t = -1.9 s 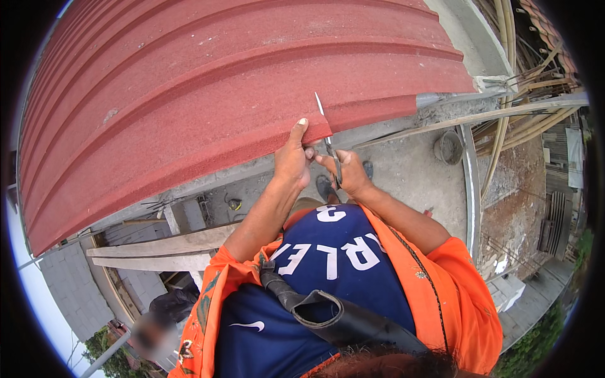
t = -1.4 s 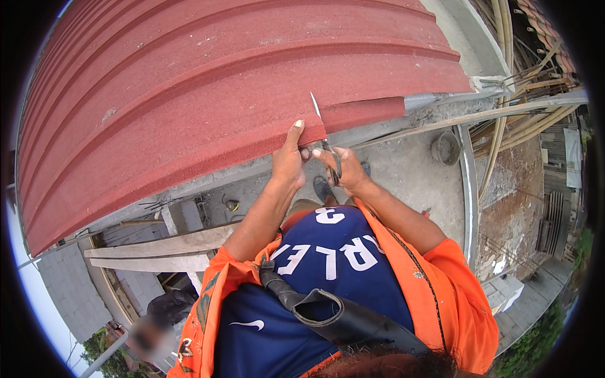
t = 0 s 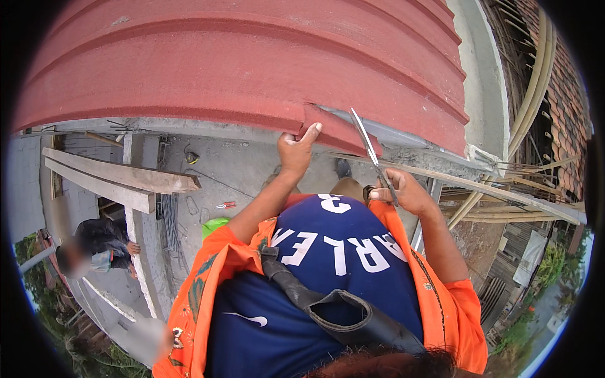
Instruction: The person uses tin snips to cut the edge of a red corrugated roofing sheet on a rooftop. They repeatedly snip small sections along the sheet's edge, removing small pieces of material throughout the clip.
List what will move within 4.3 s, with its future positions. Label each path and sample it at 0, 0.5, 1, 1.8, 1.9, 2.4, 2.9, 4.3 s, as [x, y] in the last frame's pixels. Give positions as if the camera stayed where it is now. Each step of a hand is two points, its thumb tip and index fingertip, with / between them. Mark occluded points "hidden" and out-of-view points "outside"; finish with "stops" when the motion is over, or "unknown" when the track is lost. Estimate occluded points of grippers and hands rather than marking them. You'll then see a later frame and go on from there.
metal snips with dark handles: [374, 160] [371, 117] [370, 103] [367, 102] [368, 101] [359, 133] [318, 142] [310, 130]
red roofing sheet strip: [342, 133] [352, 136] [369, 134] [366, 135] [359, 137] [343, 128] [343, 132] [347, 134]
left hand: [317, 127]/[314, 125] [320, 123]/[311, 118] [321, 120]/[312, 116] [323, 122]/[314, 119] [328, 121]/[319, 120] [331, 123]/[326, 130] [351, 143]/[342, 145] [355, 143]/[349, 131]
right hand: [371, 195]/[380, 189] [386, 124]/[387, 128] [381, 106]/[386, 118] [378, 103]/[384, 113] [379, 97]/[384, 111] [374, 114]/[375, 166] [320, 137]/[317, 175] [303, 140]/[302, 162]

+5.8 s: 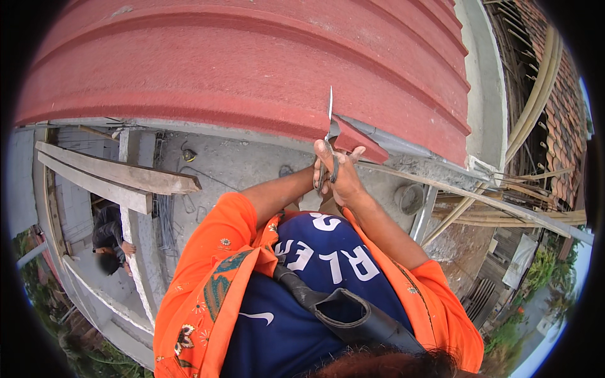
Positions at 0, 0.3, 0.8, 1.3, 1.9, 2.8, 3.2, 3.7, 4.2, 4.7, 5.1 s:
metal snips with dark handles: [329, 140] [327, 141] [330, 149] [360, 165] [374, 167] [339, 173] [353, 134] [416, 75] [385, 114] [378, 131] [367, 121]
red roofing sheet strip: [359, 142] [361, 141] [358, 151] [281, 178] [305, 260] hidden hidden hidden hidden hidden hidden
left hand: [360, 153]/[355, 144] [360, 150]/[357, 142] [350, 165]/[348, 158] [281, 183]/[278, 179] [304, 259]/[300, 262] [328, 158]/[328, 163] [352, 114]/[342, 124] [289, 146]/[278, 155] [295, 114]/[279, 117] [308, 116]/[298, 118] [312, 112]/[305, 114]
right hand: [321, 143]/[318, 165] [317, 146]/[318, 164] [332, 157]/[319, 175] [365, 184]/[365, 190] [387, 182]/[392, 172] [373, 202]/[347, 186] [398, 151]/[369, 155] [427, 96]/[414, 92] [408, 132]/[392, 130] [407, 143]/[392, 143] [393, 136]/[379, 137]

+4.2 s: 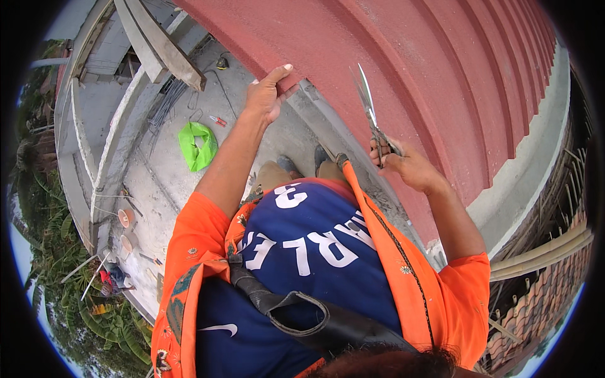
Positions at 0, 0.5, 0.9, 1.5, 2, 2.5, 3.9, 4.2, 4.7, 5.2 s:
metal snips with dark handles: [373, 126] [355, 135] [350, 119] [334, 107] [334, 108] [335, 107] [336, 94] [334, 83] [323, 82] [321, 77]
left hand: [288, 68]/[281, 65] [294, 73]/[290, 73] [295, 70]/[294, 72] [293, 74]/[292, 74] [294, 76]/[294, 75] [294, 76]/[293, 75] [296, 77]/[298, 76] stops
right hand: [382, 158]/[371, 146] [371, 164]/[360, 156] [363, 148]/[352, 141] [340, 121]/[339, 129] [336, 116]/[341, 131] [338, 118]/[342, 134] [338, 108]/[346, 121] [341, 91]/[349, 108] [325, 90]/[335, 109] [324, 82]/[334, 103]

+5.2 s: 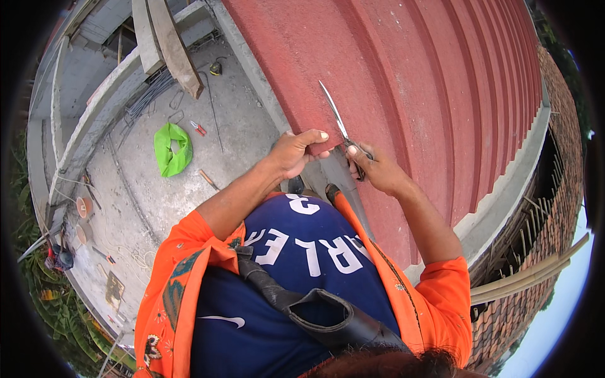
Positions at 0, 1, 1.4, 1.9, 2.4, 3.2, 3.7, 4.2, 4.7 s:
metal snips with dark handles: [345, 138] [338, 114] [334, 117] [338, 113] [343, 116] [360, 124] [357, 137] [361, 130] [348, 120]
left hand: [324, 134]/[325, 131] [324, 135]/[328, 129] [324, 136]/[327, 130] [324, 138]/[328, 130] [321, 136]/[322, 129] [318, 132]/[319, 130] [314, 102]/[311, 99] [317, 117]/[321, 111] [312, 118]/[320, 109]
right hand: [348, 146]/[349, 164] [344, 119]/[340, 140] [336, 121]/[334, 144] [347, 115]/[346, 143] [349, 129]/[351, 142] [365, 146]/[359, 149] [351, 161]/[359, 162] [367, 149]/[368, 160] [360, 135]/[357, 152]

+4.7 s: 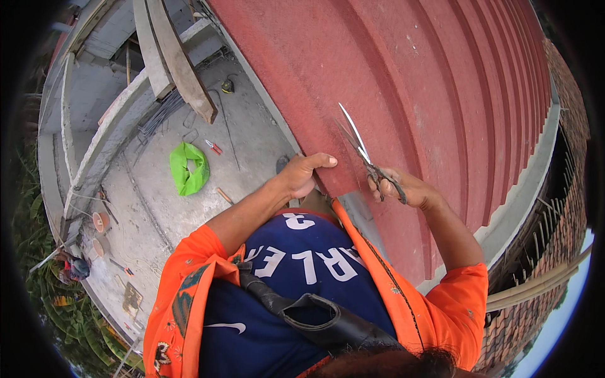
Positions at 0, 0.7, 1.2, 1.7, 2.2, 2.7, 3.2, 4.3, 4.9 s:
metal snips with dark handles: [369, 163] [355, 144] [351, 141] [355, 142] [347, 128] [346, 130] [346, 122] [338, 114] [336, 109]
right hand: [380, 183]/[377, 191] [358, 158]/[364, 171] [348, 157]/[359, 168] [348, 159]/[361, 168] [357, 129]/[360, 156] [343, 140]/[356, 159] [354, 120]/[360, 145] [334, 126]/[344, 138] [330, 116]/[342, 132]

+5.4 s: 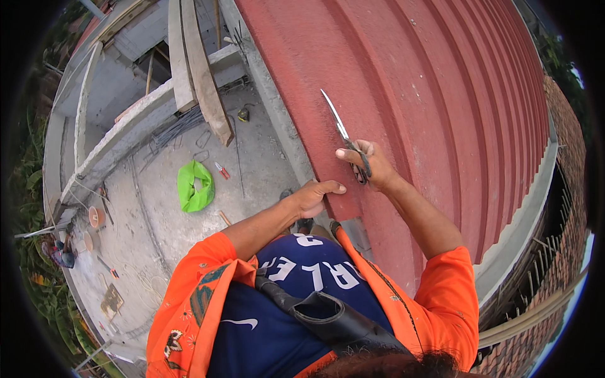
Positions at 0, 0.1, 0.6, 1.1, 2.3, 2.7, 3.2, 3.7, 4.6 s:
metal snips with dark handles: [346, 140] [345, 140] [346, 134] [342, 127] [339, 112] [335, 112] [332, 112] [343, 121] [338, 125]
left hand: [342, 189]/[349, 179] [342, 189]/[350, 177] [343, 190]/[351, 178] [343, 190]/[351, 180] [345, 191]/[353, 179] [343, 190]/[351, 180] [325, 164]/[332, 159] [322, 110]/[326, 113] [311, 111]/[314, 111]
right hand: [338, 149]/[348, 159] [340, 146]/[350, 159] [338, 141]/[348, 152] [345, 127]/[351, 146] [347, 102]/[349, 128] [330, 116]/[339, 126] [329, 119]/[340, 137] [347, 134]/[355, 138] [346, 135]/[344, 143]

